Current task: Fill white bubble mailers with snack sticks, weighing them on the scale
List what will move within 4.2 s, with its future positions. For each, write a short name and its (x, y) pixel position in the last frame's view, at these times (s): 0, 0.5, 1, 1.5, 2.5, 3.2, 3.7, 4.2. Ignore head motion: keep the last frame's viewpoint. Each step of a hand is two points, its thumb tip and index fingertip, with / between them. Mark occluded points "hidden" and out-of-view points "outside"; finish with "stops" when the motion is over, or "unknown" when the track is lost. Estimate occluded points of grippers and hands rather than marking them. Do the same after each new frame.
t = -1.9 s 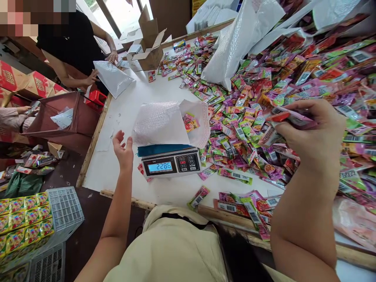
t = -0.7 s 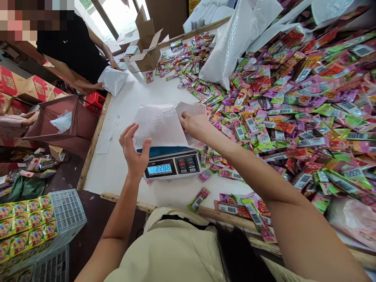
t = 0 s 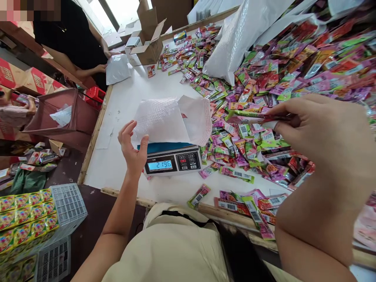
white bubble mailer: (170, 121) (170, 121) (170, 121) (170, 121) hidden (120, 88) (100, 75) (100, 75)
white bubble mailer: (238, 39) (238, 39) (238, 39) (238, 39) (238, 39) (225, 41) (158, 61) (153, 115)
green and pink snack sticks: (253, 119) (201, 118) (228, 113) (258, 117) hidden hidden hidden hidden
left hand: (148, 136)/(137, 123) (152, 136)/(143, 123) (140, 139)/(131, 129) (141, 139)/(129, 128) unknown
right hand: (278, 122)/(266, 118) (217, 125)/(212, 123) (237, 115)/(234, 112) (269, 124)/(268, 119) (254, 90)/(249, 90) (232, 25)/(235, 19) outside (161, 114)/(157, 108)

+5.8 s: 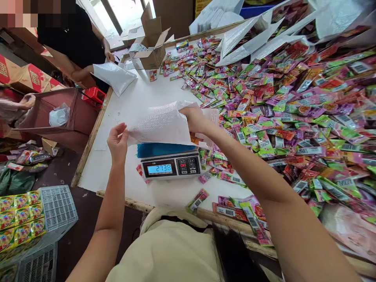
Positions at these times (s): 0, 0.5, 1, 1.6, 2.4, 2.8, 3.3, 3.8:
bunch of orange snack sticks: hidden hidden hidden (217, 119) (292, 131) hidden hidden hidden
right hand: (180, 123)/(176, 124) (175, 118)/(170, 118) (187, 124)/(180, 124) (217, 119)/(211, 117) (303, 132)/(303, 119) (268, 138)/(264, 125) (197, 131)/(185, 120) (260, 129)/(243, 125)

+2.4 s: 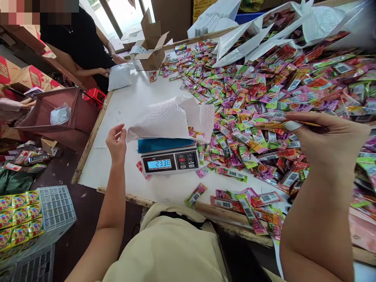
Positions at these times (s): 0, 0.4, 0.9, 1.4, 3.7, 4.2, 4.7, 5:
pink and green snack sticks: hidden hidden hidden hidden hidden (185, 117) (192, 124) (204, 121)
right hand: (285, 123)/(285, 111) (257, 131)/(253, 119) (193, 127)/(182, 116) (249, 123)/(234, 120) (195, 123)/(189, 120) (199, 120)/(194, 117) (199, 128)/(193, 124) (213, 125)/(214, 123)

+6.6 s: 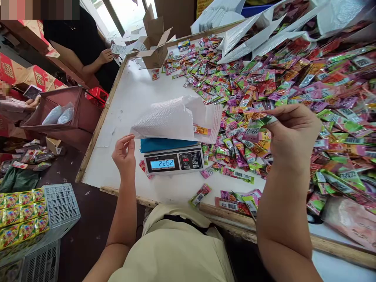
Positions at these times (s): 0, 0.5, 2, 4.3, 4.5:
left hand: (133, 140)/(134, 137) (150, 137)/(150, 132) (190, 139)/(179, 114) (197, 117)/(194, 109) (191, 112)/(215, 116)
right hand: (258, 117)/(268, 114) (264, 121)/(268, 116) (307, 164)/(303, 153) unknown

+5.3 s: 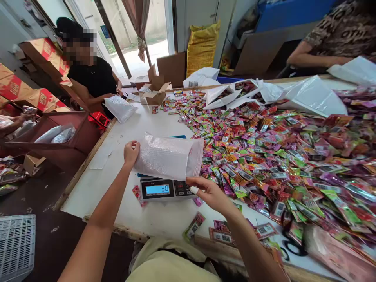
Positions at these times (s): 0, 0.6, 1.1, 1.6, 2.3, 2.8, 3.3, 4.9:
white bubble mailer: (168, 157) (173, 157) (174, 152) stops
left hand: (139, 143)/(138, 142) (149, 161)/(137, 147) (158, 162)/(146, 143) (139, 163)/(125, 151) (135, 166)/(120, 154) (135, 166)/(120, 154) (135, 167)/(121, 155) (135, 170)/(122, 158)
right hand: (190, 189)/(182, 182) (194, 160)/(194, 149) (184, 150)/(184, 145) unknown

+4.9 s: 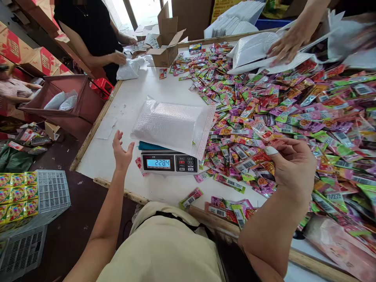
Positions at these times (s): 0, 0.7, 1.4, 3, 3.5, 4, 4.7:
white bubble mailer: (173, 126) (173, 126) (166, 128) (133, 88) (118, 69) stops
white bubble mailer: hidden hidden hidden (348, 220) (240, 161) (163, 111) (165, 128)
left hand: (133, 143)/(119, 130) (134, 144)/(119, 131) (132, 150)/(118, 138) (144, 101)/(135, 91) (169, 174)/(196, 177) (138, 104)/(142, 115) (134, 111)/(133, 108)
right hand: (265, 149)/(278, 142) (236, 170)/(236, 165) (194, 145)/(191, 140) outside unknown

